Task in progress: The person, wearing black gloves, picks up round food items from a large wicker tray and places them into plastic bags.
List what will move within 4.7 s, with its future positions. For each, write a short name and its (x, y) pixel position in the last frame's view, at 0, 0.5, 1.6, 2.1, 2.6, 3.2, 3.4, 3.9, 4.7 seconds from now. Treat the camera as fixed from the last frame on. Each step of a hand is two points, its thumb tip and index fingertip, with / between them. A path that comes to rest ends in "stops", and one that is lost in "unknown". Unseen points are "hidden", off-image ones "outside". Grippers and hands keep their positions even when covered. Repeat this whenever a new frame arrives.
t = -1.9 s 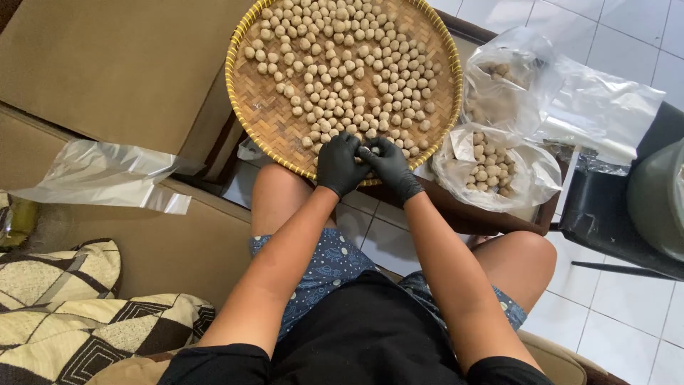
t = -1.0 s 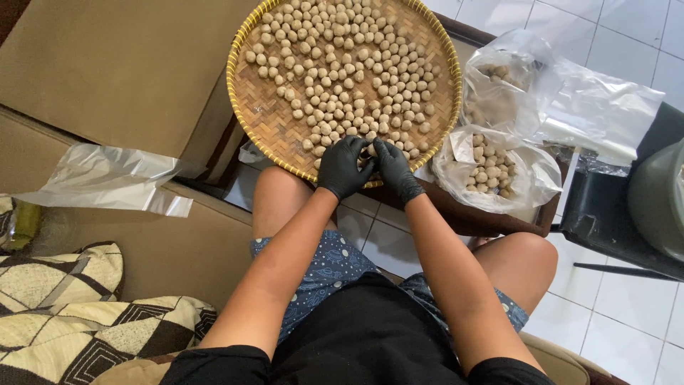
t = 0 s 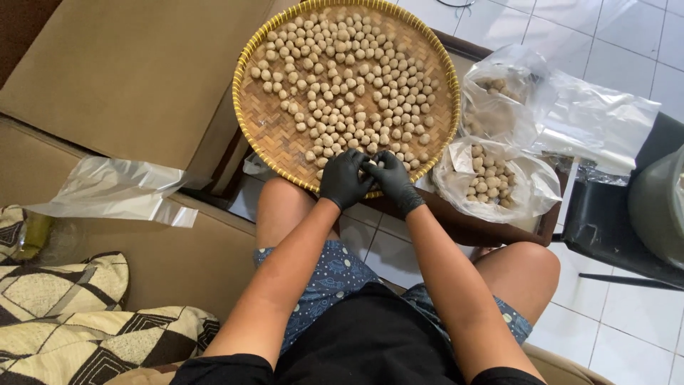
handful of beige meatballs: (373, 164) (371, 163) (498, 172) (498, 177) hidden hidden hidden hidden hidden
right hand: (364, 162)/(372, 162) (378, 152)/(373, 155) (507, 161)/(496, 160) (495, 183)/(495, 166) (504, 171)/(504, 157) (399, 171)/(396, 161) (376, 182)/(375, 161) (370, 180)/(366, 160) (371, 178)/(374, 164)

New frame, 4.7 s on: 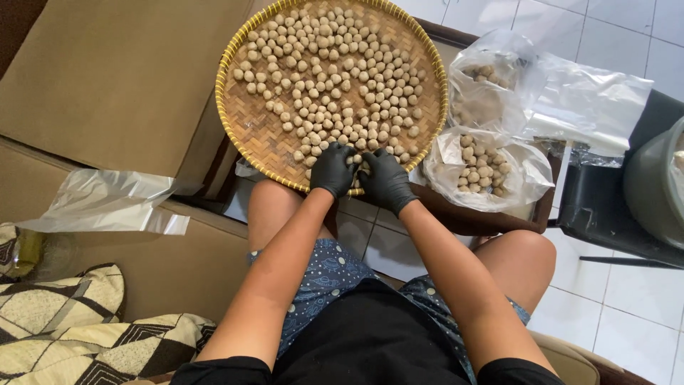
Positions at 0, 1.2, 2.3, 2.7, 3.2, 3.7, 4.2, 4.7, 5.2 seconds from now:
handful of beige meatballs: (354, 159) (354, 157) (337, 144) (315, 145) (315, 148) (339, 154) (362, 160) (362, 161) (392, 147)
left hand: (355, 162)/(354, 155) (358, 160)/(354, 149) (338, 145)/(336, 131) (308, 131)/(326, 135) (309, 130)/(324, 140) (357, 161)/(354, 157) (364, 164)/(358, 157) (365, 166)/(360, 153) (361, 165)/(357, 147)
right hand: (361, 174)/(363, 159) (361, 174)/(364, 155) (361, 174)/(361, 150) (361, 176)/(361, 153) (361, 175)/(361, 152) (361, 175)/(363, 158) (368, 162)/(368, 151) (368, 154)/(366, 150) (394, 133)/(384, 144)

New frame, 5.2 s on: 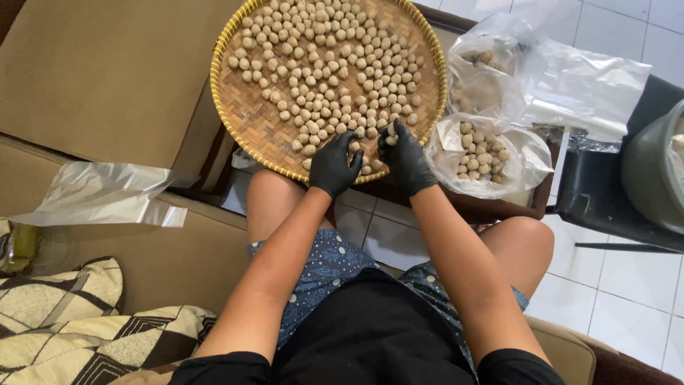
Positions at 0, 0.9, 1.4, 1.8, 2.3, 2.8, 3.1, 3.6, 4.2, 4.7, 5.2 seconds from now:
handful of beige meatballs: (391, 135) (445, 109) (472, 98) (490, 90) hidden hidden hidden hidden hidden hidden hidden
left hand: (360, 153)/(356, 135) (355, 152)/(354, 135) (355, 151)/(353, 135) (355, 151)/(354, 136) (350, 152)/(352, 130) (357, 141)/(351, 134) (347, 143)/(346, 114) (369, 148)/(351, 152) (362, 147)/(359, 134) stops
right hand: (393, 120)/(383, 132) (447, 86)/(442, 99) (529, 60)/(523, 46) (480, 94)/(478, 93) (496, 70)/(505, 59) (381, 120)/(388, 108) (382, 149)/(378, 132) (381, 146)/(378, 135) (373, 141)/(374, 127) (359, 148)/(362, 132) (352, 146)/(359, 131)

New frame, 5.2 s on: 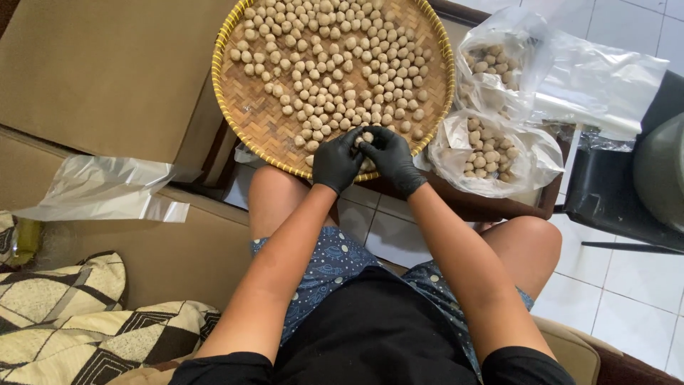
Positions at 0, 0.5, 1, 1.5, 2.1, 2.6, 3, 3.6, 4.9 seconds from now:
handful of beige meatballs: (364, 138) (367, 135) (436, 128) (509, 150) hidden hidden hidden hidden hidden
handful of beige meatballs: hidden hidden hidden hidden hidden (372, 156) (364, 148) (367, 141) (361, 144)
left hand: (363, 146)/(361, 130) (358, 151)/(361, 126) (368, 150)/(364, 136) (378, 165)/(373, 152) (376, 166)/(370, 151) (369, 158)/(370, 146) (358, 152)/(365, 136) (359, 151)/(364, 137) (363, 148)/(362, 136)
right hand: (356, 143)/(363, 128) (359, 144)/(366, 123) (431, 136)/(440, 113) (495, 154)/(510, 134) (484, 147)/(494, 130) (370, 170)/(376, 154) (363, 154)/(366, 138) (372, 144)/(374, 135) (368, 137)/(365, 132)

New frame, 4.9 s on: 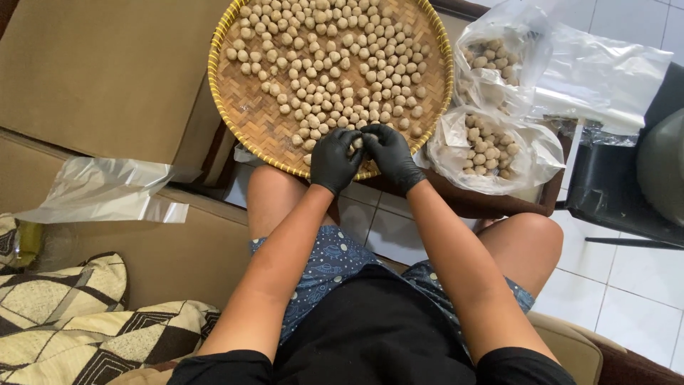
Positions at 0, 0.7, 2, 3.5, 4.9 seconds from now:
handful of beige meatballs: (359, 142) (360, 139) (367, 145) (357, 141) (376, 142)
right hand: (366, 135)/(363, 130) (373, 128)/(363, 129) (352, 148)/(358, 143) (365, 132)/(362, 136) (373, 141)/(372, 137)

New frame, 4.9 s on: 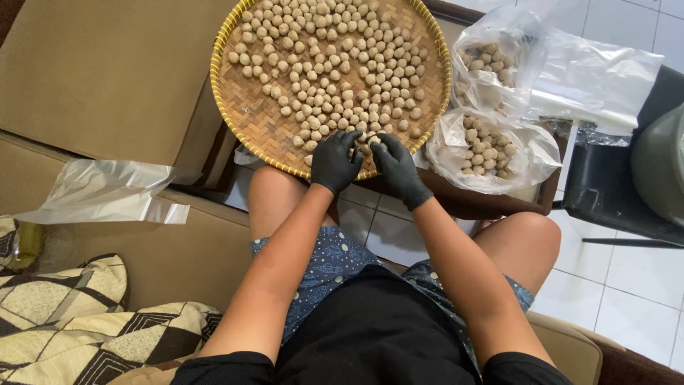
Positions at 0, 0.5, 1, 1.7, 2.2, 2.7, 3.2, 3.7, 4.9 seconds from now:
handful of beige meatballs: (375, 142) (465, 154) (500, 144) hidden hidden hidden hidden hidden hidden
left hand: (357, 152)/(359, 135) (363, 154)/(360, 138) (364, 154)/(361, 139) (364, 152)/(359, 140) (362, 153)/(357, 141) (364, 153)/(357, 141) (364, 154)/(357, 141) (367, 151)/(368, 123) (364, 148)/(363, 133)
right hand: (373, 141)/(372, 138) (457, 159)/(457, 140) (496, 149)/(498, 129) (464, 140)/(463, 126) (381, 145)/(384, 130) (369, 148)/(370, 131) (376, 145)/(375, 135) (373, 143)/(373, 125) (377, 135)/(377, 131)

